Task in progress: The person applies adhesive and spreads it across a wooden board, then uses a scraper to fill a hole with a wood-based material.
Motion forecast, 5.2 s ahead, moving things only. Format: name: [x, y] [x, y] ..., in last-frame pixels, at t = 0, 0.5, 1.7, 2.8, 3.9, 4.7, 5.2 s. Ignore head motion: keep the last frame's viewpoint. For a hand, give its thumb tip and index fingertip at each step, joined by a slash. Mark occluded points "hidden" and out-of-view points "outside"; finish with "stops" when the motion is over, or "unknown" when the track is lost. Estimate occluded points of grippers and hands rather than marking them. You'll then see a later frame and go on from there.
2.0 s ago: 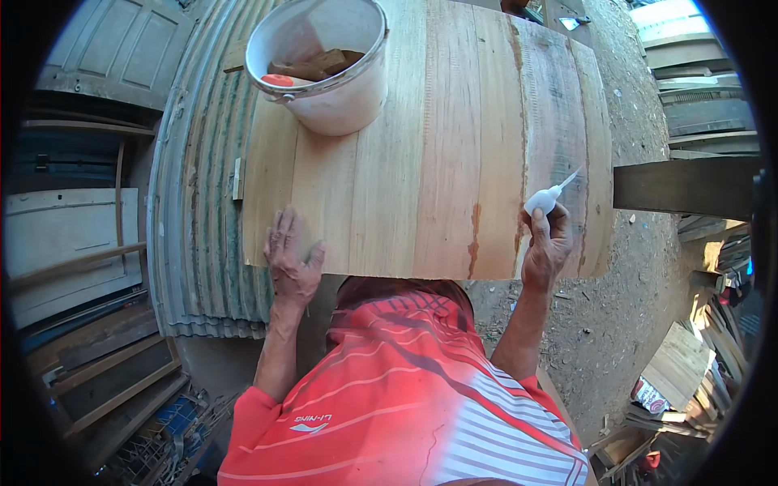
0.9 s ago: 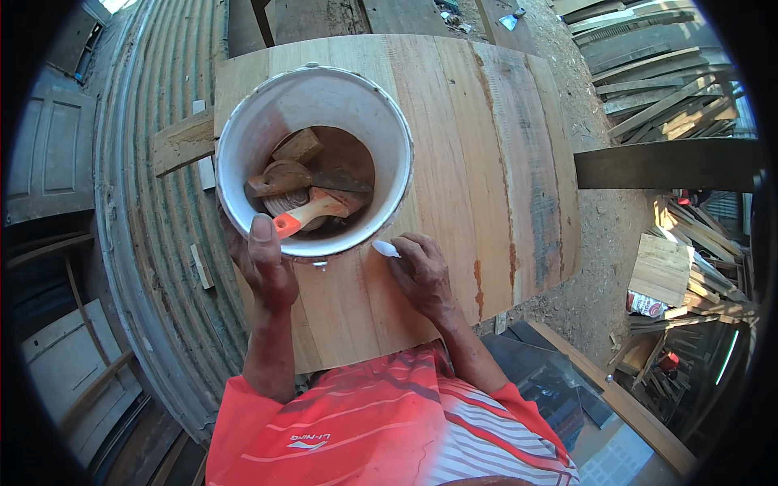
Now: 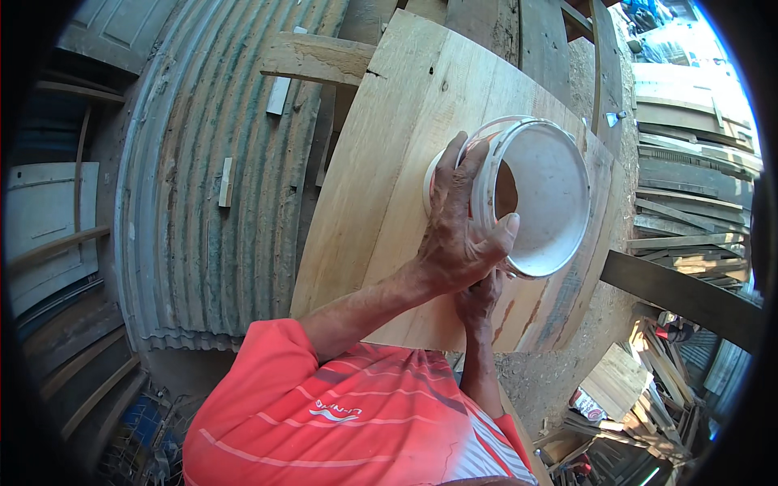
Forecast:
white plastic bucket with orange label: [517, 197] [521, 196] [564, 184] [585, 209] stops
handful of brown sawdust: hidden hidden hidden hidden [474, 149] [469, 139] [466, 133]
left hand: [502, 219]/[481, 141] [523, 232]/[490, 143] [343, 205]/[320, 176] [401, 220]/[395, 172] [384, 168]/[380, 140] [370, 162]/[339, 122] [365, 164]/[339, 129]
right hand: [463, 268]/[472, 254] [597, 220]/[611, 200] [575, 223]/[571, 203] [550, 184]/[549, 177] [474, 156]/[477, 147] [449, 179]/[468, 145] [442, 182]/[459, 145]

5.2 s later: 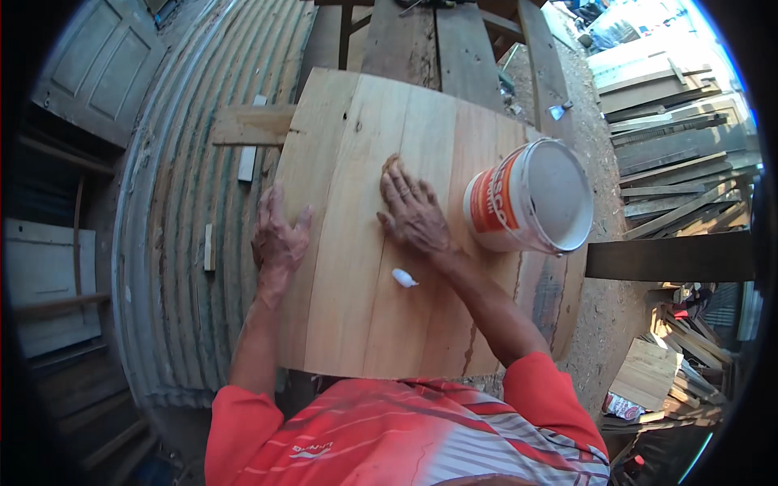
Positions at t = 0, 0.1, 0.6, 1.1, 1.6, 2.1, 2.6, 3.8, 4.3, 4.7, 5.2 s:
small white glue bottle: [404, 278] [404, 278] [404, 278] [404, 278] [404, 278] [404, 278] [403, 279] [297, 217] [292, 218] [295, 215] [297, 213]
handful of brown sawdust: [391, 162] [394, 155] [396, 159] [391, 166] [394, 183] [395, 185] [386, 183] [399, 201] stops
left hand: [304, 210]/[276, 183] [305, 207]/[275, 181] [311, 205]/[272, 180] [310, 204]/[270, 181] [311, 203]/[269, 180] [354, 251]/[332, 200] [399, 281]/[401, 261] [300, 225]/[292, 212] [302, 222]/[288, 210] stops
right hand: [379, 213]/[388, 174] [379, 207]/[388, 168] [383, 214]/[393, 171] [390, 209]/[394, 172] [397, 237]/[393, 199] [407, 240]/[400, 206] [400, 209]/[393, 176] [401, 277]/[395, 238] [384, 290]/[391, 241] [379, 273]/[389, 221] unknown

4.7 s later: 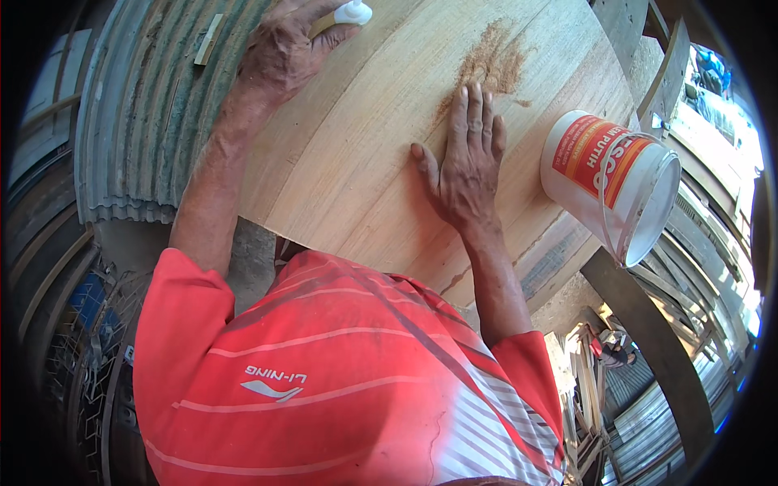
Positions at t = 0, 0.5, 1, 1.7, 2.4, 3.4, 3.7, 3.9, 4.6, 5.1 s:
handful of brown sawdust: [490, 66] [491, 70] [492, 73] [490, 77] [481, 62] [485, 85] [485, 88] [482, 81] [491, 50] [490, 53]

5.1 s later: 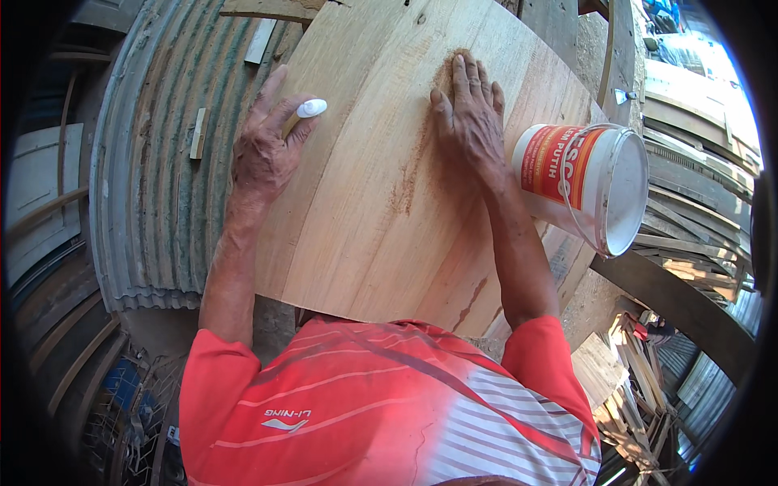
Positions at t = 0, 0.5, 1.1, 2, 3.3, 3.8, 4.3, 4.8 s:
handful of brown sawdust: [440, 103] [439, 104] [438, 105] [438, 113] [426, 111] [439, 109] [433, 122] [433, 127]
right hand: [430, 94]/[462, 58] [448, 68]/[471, 43] [449, 70]/[466, 42] [459, 56]/[476, 30] [435, 88]/[442, 53] [399, 180]/[428, 128] [452, 95]/[476, 64] [454, 302]/[479, 236]

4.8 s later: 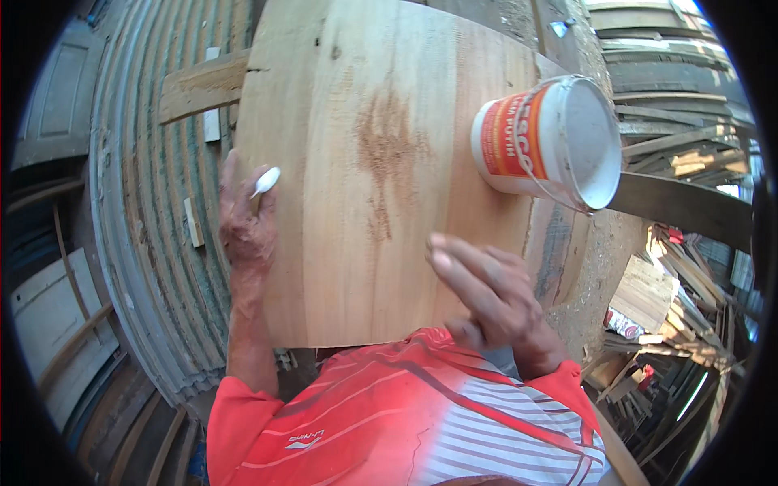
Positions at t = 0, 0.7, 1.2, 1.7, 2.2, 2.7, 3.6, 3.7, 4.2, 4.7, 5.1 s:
small white glue bottle: [266, 181] [229, 187] [231, 196] [239, 190] [245, 178] [264, 152] [275, 164] stops
metal scraper with wooden handle: [563, 27] [563, 27] [567, 34] [613, 55] [574, 226] [490, 281] [392, 211] [388, 195] [369, 131] [331, 57] [325, 52]
handful of brown sawdust: [388, 146] [388, 146] [388, 146] [388, 146] [388, 146] [388, 146] [389, 153] [389, 142] [364, 109] [334, 41] [325, 41]
left hand: [271, 186]/[266, 167] [233, 196]/[221, 182] [237, 203]/[220, 189] [245, 198]/[227, 187] [253, 184]/[236, 172] [270, 162]/[254, 143] [359, 164]/[361, 123] [357, 166]/[366, 125] [359, 259]/[382, 228] [299, 70]/[299, 46] [311, 67]/[312, 42]
right hand: [449, 313]/[446, 252] [563, 44]/[566, 26] [568, 35]/[557, 20] [608, 42]/[614, 40] [580, 208]/[591, 203] [498, 236]/[494, 222] [398, 238]/[403, 211] [394, 221]/[399, 194] [386, 160]/[388, 134] [352, 80]/[353, 59] [348, 75]/[346, 54]

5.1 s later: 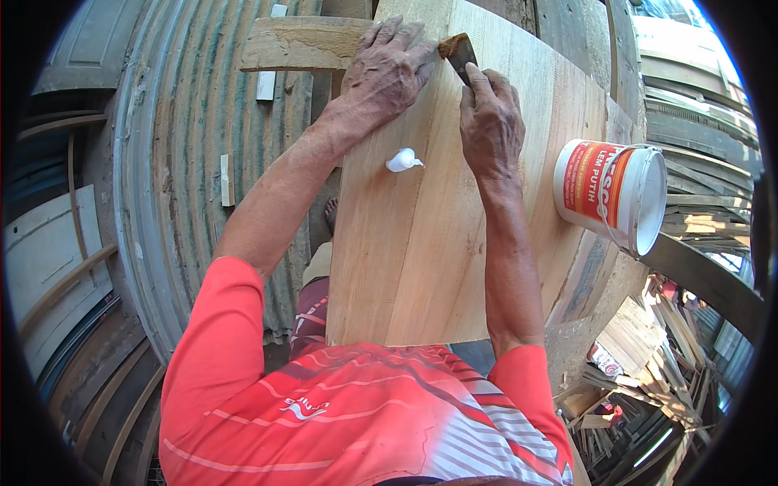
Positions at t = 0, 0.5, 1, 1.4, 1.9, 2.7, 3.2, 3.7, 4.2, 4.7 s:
metal scraper with wooden handle: [463, 62] [493, 87] [506, 143] stops
left hand: [428, 65]/[433, 40] [425, 64]/[441, 44] [429, 67]/[437, 42] [431, 62]/[435, 40] [428, 62]/[430, 32] [429, 67]/[434, 46] [427, 68]/[433, 45] [357, 26]/[361, 7] [363, 26]/[363, 15] [414, 49]/[419, 29]
right hand: [469, 88]/[471, 67] [493, 115]/[500, 94] [439, 100]/[451, 72] [448, 64]/[454, 36] [442, 70]/[449, 45] [444, 81]/[447, 53] [446, 75]/[455, 44] [440, 76]/[447, 44] [444, 65]/[452, 35] [452, 71]/[463, 41]

